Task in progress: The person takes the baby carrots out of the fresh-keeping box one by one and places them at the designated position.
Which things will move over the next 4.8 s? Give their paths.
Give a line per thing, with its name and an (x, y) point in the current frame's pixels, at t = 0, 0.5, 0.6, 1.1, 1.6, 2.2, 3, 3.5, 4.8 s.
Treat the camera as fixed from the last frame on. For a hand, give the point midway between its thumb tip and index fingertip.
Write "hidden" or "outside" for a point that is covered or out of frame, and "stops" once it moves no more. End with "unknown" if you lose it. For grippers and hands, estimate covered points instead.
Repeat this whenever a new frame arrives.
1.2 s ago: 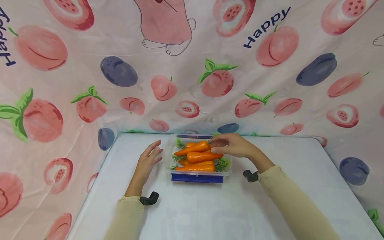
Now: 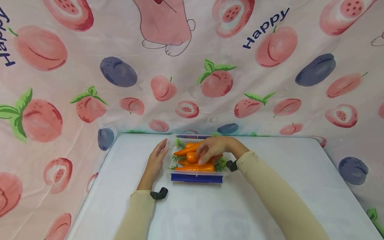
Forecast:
orange toy carrot with green leaves: (199, 168) (199, 168) (199, 168) (198, 167) (198, 168) (198, 167) (199, 162) (202, 157) (216, 150)
right hand: (197, 160) (200, 162) (201, 163) (203, 163) (202, 165) (202, 166) (205, 159) (209, 153) (223, 143)

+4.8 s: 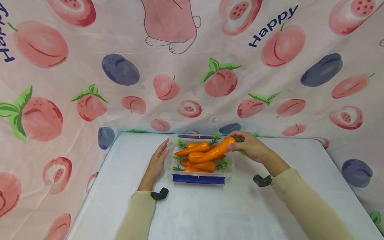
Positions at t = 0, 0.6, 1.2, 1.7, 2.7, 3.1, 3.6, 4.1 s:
orange toy carrot with green leaves: (218, 151) (231, 147) (246, 147) (249, 146) (246, 153) (245, 155) (242, 157) (242, 158)
right hand: (226, 143) (236, 138) (248, 131) (249, 132) (245, 139) (244, 142) (242, 144) (242, 146)

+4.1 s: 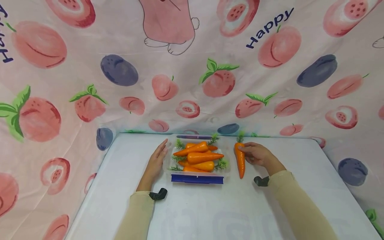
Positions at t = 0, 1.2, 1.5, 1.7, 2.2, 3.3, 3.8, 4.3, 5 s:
right hand: (240, 146) (239, 148) (239, 149) (239, 149) (240, 149) (248, 145) (242, 140) (231, 137) (210, 143)

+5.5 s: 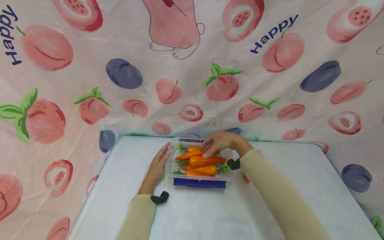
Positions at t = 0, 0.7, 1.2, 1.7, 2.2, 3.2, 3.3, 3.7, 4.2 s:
orange toy carrot with green leaves: (206, 161) (204, 162) (204, 163) (203, 163) (204, 162) (210, 152) (210, 150) (214, 147) (220, 145)
right hand: (202, 153) (196, 159) (198, 162) (198, 161) (199, 161) (204, 148) (205, 147) (210, 144) (216, 141)

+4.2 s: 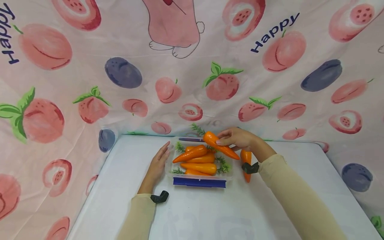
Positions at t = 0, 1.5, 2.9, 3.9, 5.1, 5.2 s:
orange toy carrot with green leaves: (220, 145) (250, 145) (259, 157) (259, 162) stops
right hand: (216, 140) (249, 139) (260, 149) (260, 155) (259, 157) (258, 157)

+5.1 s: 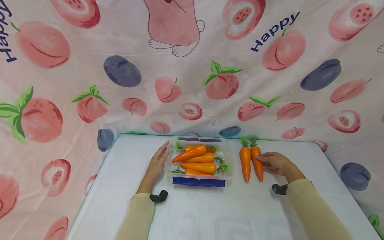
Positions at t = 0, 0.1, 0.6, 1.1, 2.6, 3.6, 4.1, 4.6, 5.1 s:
right hand: (258, 157) (257, 157) (257, 157) (260, 157) (243, 139) (212, 141) (201, 142) (193, 144) (190, 152)

